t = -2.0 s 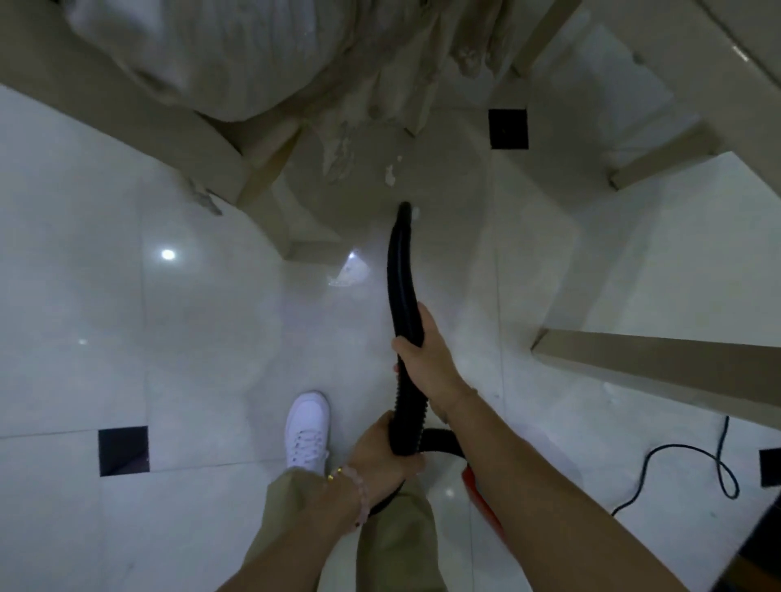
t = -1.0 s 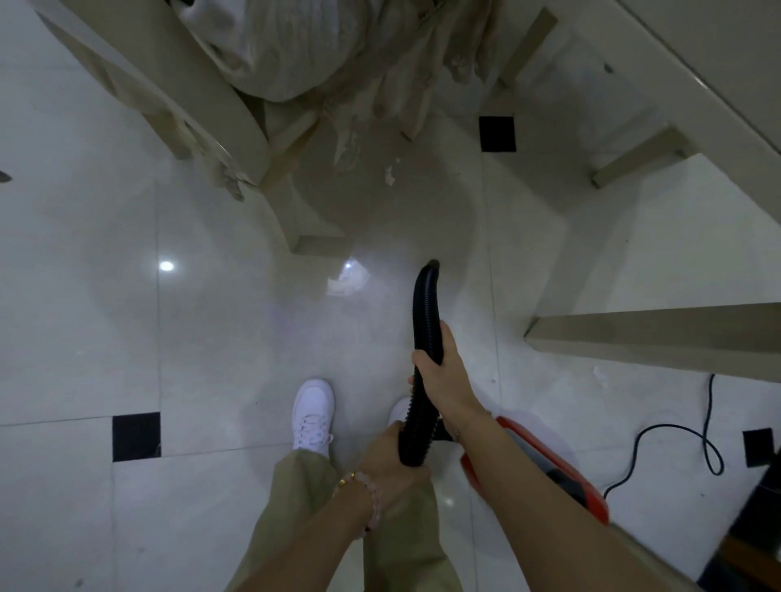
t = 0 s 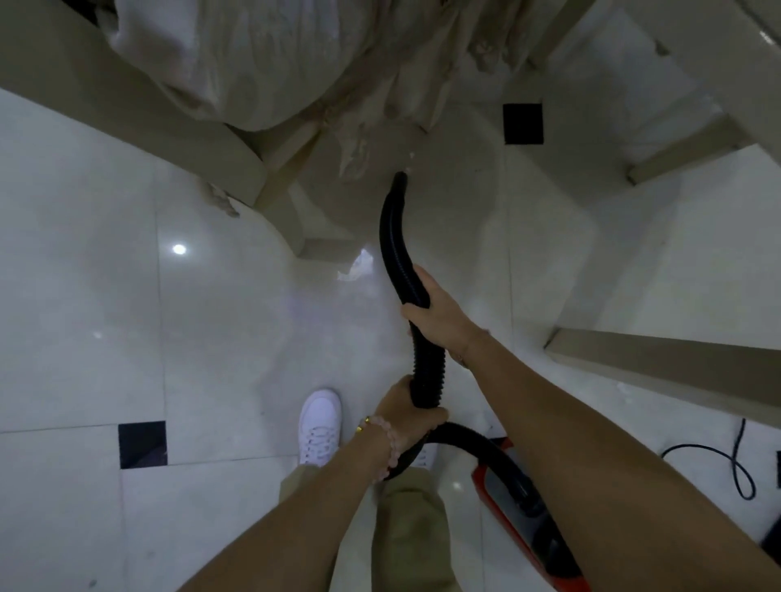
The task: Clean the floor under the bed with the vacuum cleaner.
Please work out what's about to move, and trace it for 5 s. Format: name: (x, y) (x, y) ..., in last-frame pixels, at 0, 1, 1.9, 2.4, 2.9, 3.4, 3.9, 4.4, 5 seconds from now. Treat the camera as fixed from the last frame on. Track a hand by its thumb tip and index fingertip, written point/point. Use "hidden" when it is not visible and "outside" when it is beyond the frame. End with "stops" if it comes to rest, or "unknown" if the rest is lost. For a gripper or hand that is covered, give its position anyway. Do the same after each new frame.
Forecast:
black ribbed vacuum hose: (428, 356) (438, 342) (449, 356) (492, 341) (468, 300) (481, 258) (490, 266) (535, 300) (536, 301)
left hand: (444, 407)/(435, 393) (456, 389)/(447, 377) (448, 400)/(443, 394) (505, 380)/(486, 373) (484, 308)/(470, 313) (506, 267)/(486, 257) (496, 279)/(489, 254) (542, 314)/(537, 285) (544, 316)/(538, 287)
right hand: (403, 306)/(405, 261) (415, 291)/(420, 248) (441, 301)/(451, 268) (487, 282)/(494, 247) (458, 258)/(474, 233) (469, 208)/(478, 173) (511, 194)/(528, 179) (578, 255)/(585, 253) (569, 247)/(572, 237)

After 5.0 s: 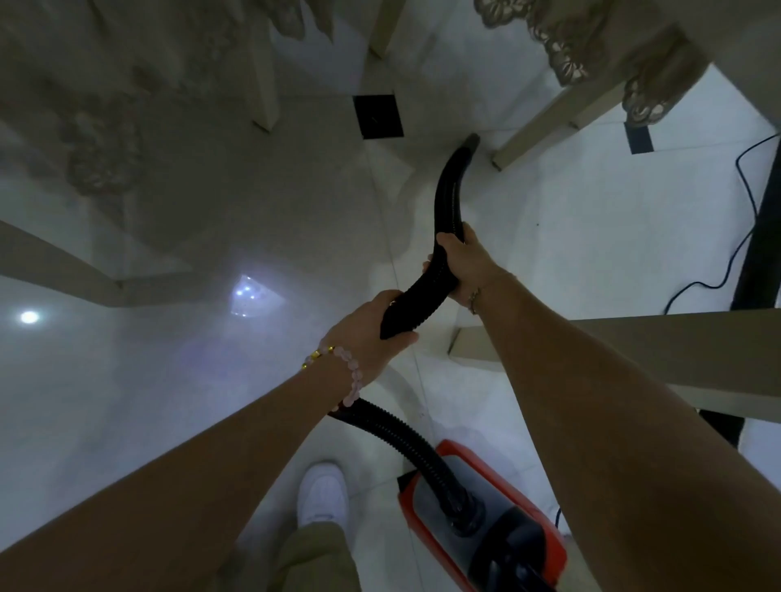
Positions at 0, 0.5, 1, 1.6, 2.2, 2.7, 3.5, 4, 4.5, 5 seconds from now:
black ribbed vacuum hose: (410, 308) (410, 317) (412, 320) (418, 319) (431, 340) (438, 351) (290, 490) (315, 452) (407, 590) outside
left hand: (417, 326)/(406, 291) (416, 336)/(407, 297) (417, 339)/(408, 300) (423, 336)/(416, 303) (432, 362)/(423, 327) (442, 373)/(433, 334) (317, 552)/(294, 548) (325, 513)/(310, 483) outside outside
right hand: (436, 237)/(438, 225) (440, 249)/(443, 237) (440, 257)/(442, 243) (448, 259)/(449, 251) (462, 288)/(464, 282) (470, 299)/(471, 294) (273, 367)/(284, 321) (318, 328)/(338, 294) (431, 472)/(421, 454) outside

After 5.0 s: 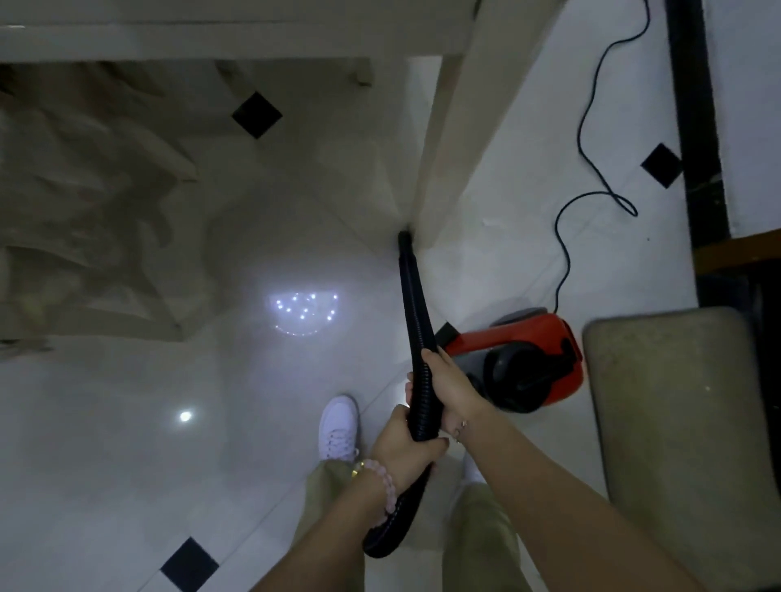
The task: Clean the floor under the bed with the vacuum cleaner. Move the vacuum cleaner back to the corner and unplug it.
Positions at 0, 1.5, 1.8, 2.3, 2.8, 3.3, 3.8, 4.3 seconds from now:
red and black canister vacuum cleaner: (512, 364) (512, 364) (512, 364) (561, 383) outside outside outside outside
black ribbed vacuum hose: (425, 403) (508, 346) (521, 357) (548, 371) outside hidden hidden outside
left hand: (450, 443)/(432, 425) (520, 378)/(510, 369) (535, 385)/(526, 374) (572, 399)/(552, 378) outside unknown
right hand: (420, 352)/(410, 355) (549, 343)/(554, 342) (536, 391)/(536, 366) (578, 414)/(575, 384) outside outside outside outside

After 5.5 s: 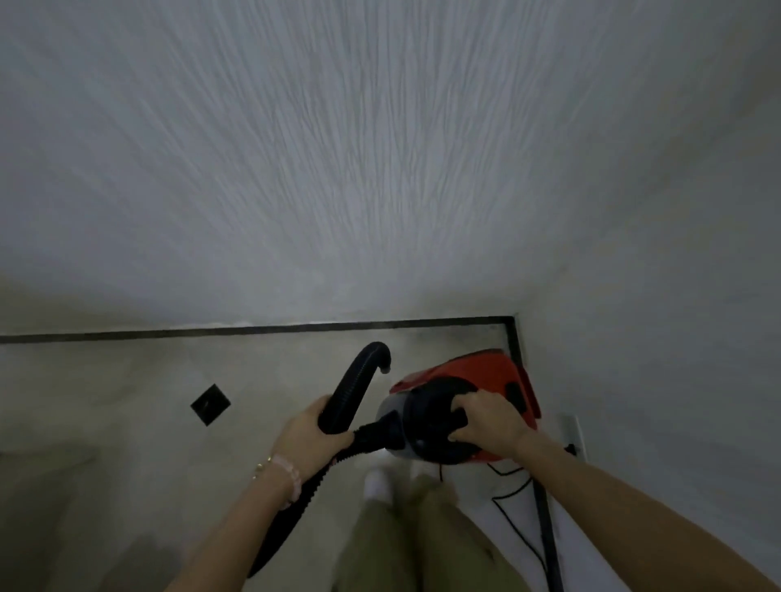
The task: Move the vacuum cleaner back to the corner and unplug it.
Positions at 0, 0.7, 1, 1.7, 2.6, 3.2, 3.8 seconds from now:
red and black canister vacuum cleaner: (456, 409) (448, 356) stops
black ribbed vacuum hose: (336, 417) (397, 309) (396, 300) (398, 315) (421, 326) (463, 321) (463, 321)
black power cord with plug: (500, 500) (500, 500) (500, 500) (500, 500) (478, 512) (479, 494) (485, 494)
left hand: (355, 433)/(347, 402) (401, 322)/(400, 303) (392, 321)/(398, 299) (386, 332)/(387, 316) (406, 343)/(408, 323) (449, 370)/(458, 349) (458, 350)/(461, 339)
right hand: (447, 434)/(450, 411) (448, 353)/(449, 341) (447, 348)/(448, 336) (454, 352)/(451, 341) (502, 422)/(499, 414) (539, 449)/(543, 455) (551, 455)/(539, 449)

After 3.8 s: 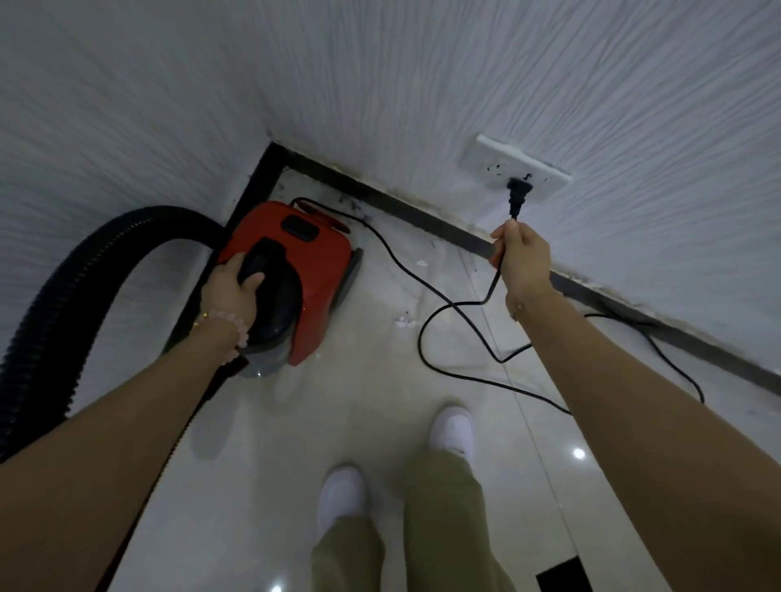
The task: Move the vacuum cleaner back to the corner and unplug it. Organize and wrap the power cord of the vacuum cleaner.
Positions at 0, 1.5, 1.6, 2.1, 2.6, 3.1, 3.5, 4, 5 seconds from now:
black power cord with plug: (482, 323) (480, 326) (479, 322) (467, 324) (457, 308) (423, 312) (422, 304) (477, 287) (445, 286)
left hand: (258, 273)/(245, 254) (468, 295)/(469, 282) (452, 282)/(453, 274) (372, 252)/(382, 257) (447, 300)/(429, 265) (378, 251)/(381, 259) (416, 254)/(418, 250) (492, 311)/(493, 311) (446, 278)/(458, 282)
right hand: (508, 226)/(492, 240) (472, 311)/(459, 301) (476, 310)/(465, 301) (470, 321)/(465, 321) (449, 306)/(437, 300) (435, 350)/(432, 359) (484, 332)/(480, 328) (513, 315)/(523, 322) (453, 353)/(453, 327)

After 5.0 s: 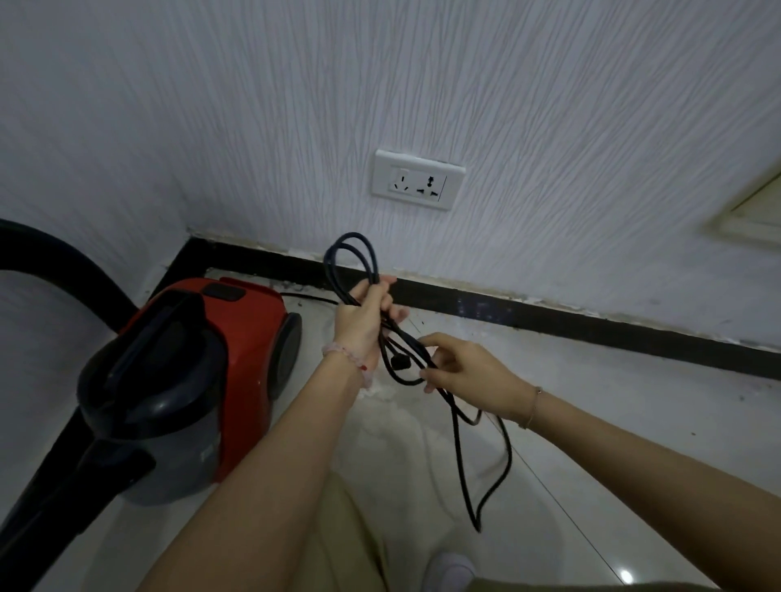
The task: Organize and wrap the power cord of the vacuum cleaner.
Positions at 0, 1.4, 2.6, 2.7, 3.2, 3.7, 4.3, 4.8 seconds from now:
black power cord with plug: (397, 342) (400, 388) (339, 323) (338, 323) (351, 322) (362, 328) (344, 312) (371, 335)
left hand: (385, 284)/(398, 281) (437, 375)/(446, 375) (329, 274)/(332, 265) (333, 273)/(334, 266) (365, 280)/(375, 270) (384, 300)/(377, 288) (338, 264)/(346, 270) (412, 336)/(414, 329)
right hand: (418, 371)/(410, 345) (432, 369)/(450, 357) (504, 396)/(490, 347) (519, 410)/(512, 368) (428, 334)/(421, 278) (450, 299)/(433, 310) (402, 361)/(403, 389) (421, 336)/(430, 328)

